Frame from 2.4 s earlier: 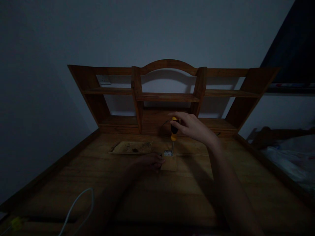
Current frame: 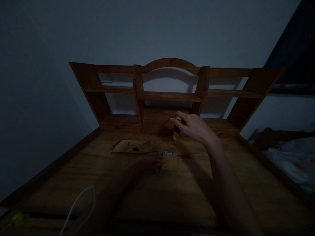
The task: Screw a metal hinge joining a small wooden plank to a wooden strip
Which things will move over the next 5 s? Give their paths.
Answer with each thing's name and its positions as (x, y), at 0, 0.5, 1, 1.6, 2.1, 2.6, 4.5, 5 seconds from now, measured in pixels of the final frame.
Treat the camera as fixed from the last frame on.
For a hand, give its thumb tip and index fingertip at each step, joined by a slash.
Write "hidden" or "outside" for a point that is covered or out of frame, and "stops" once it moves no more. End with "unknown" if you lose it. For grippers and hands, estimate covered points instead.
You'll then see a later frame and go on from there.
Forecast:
right hand: (173, 120)/(174, 120) (173, 120)/(171, 118) (174, 120)/(168, 115) (173, 122)/(170, 121) (180, 127)/(171, 119) (177, 125)/(171, 114) (178, 125)/(170, 113) (180, 126)/(171, 112)

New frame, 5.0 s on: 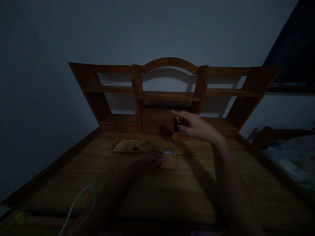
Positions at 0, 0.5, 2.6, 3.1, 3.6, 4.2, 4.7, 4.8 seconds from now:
right hand: (179, 125)/(170, 111) (176, 125)/(170, 111) (173, 119)/(176, 122) (176, 121)/(170, 116) (172, 121)/(176, 118) (171, 121)/(177, 120) stops

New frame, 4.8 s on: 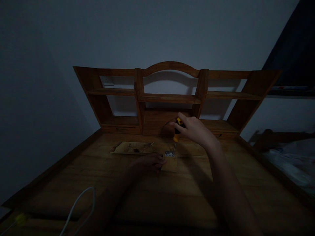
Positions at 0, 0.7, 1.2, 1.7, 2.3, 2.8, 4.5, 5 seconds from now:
right hand: (173, 125)/(176, 123) (172, 127)/(174, 122) (175, 128)/(172, 121) (176, 122)/(170, 119) (176, 123)/(169, 120) (174, 123)/(171, 119) (175, 128)/(168, 120) (174, 128)/(169, 117)

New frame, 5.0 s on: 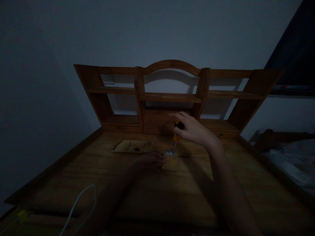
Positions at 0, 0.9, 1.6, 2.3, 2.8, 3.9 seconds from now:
right hand: (175, 127)/(169, 116) (172, 125)/(175, 119) (173, 127)/(173, 120) (174, 127)/(170, 116) (176, 125)/(173, 116) (174, 124)/(179, 121)

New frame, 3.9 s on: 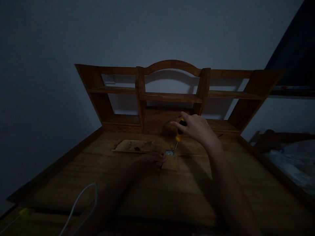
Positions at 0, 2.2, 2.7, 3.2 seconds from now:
right hand: (174, 123)/(180, 120) (177, 129)/(172, 118) (175, 126)/(173, 114) (177, 129)/(170, 117)

